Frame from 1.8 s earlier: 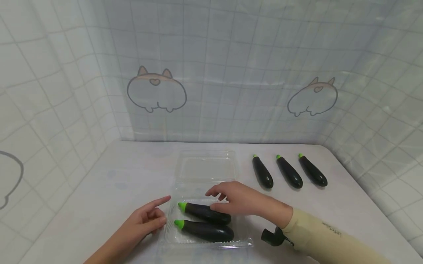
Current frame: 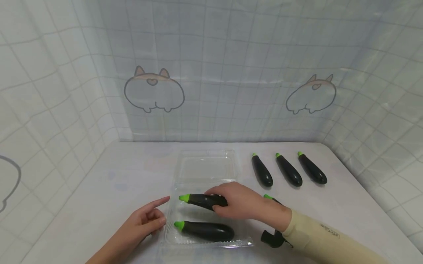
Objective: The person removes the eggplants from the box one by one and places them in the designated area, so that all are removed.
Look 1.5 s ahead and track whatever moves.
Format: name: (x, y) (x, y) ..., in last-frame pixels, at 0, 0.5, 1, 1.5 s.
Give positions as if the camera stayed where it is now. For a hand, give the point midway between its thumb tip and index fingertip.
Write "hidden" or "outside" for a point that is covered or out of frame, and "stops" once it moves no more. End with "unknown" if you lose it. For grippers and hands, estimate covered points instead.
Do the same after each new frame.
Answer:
dark eggplant with green stem: (207, 201) (218, 191) (241, 185) (259, 181)
right hand: (204, 202) (217, 193) (238, 186) (258, 183)

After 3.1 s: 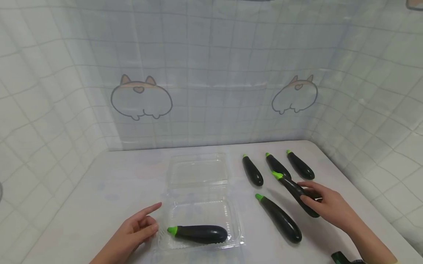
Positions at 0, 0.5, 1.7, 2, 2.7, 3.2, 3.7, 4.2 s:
dark eggplant with green stem: (297, 192) (305, 196) (305, 204) stops
right hand: (295, 191) (302, 196) (304, 202) (302, 202) (303, 201) (303, 201) (305, 189) (269, 174)

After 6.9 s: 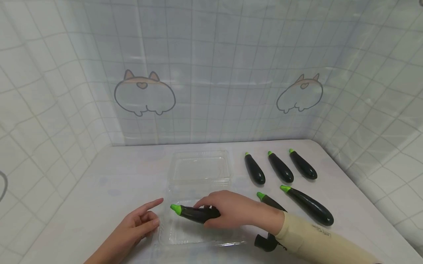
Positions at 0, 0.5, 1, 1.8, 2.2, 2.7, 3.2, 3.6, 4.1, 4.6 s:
dark eggplant with green stem: (200, 214) (213, 199) (234, 186) (281, 179) (297, 180) (314, 182) (326, 187) (325, 190) (327, 195) (327, 196)
right hand: (193, 220) (207, 202) (230, 189) (277, 180) (294, 181) (311, 183) (320, 187) (321, 189) (322, 195) (323, 196)

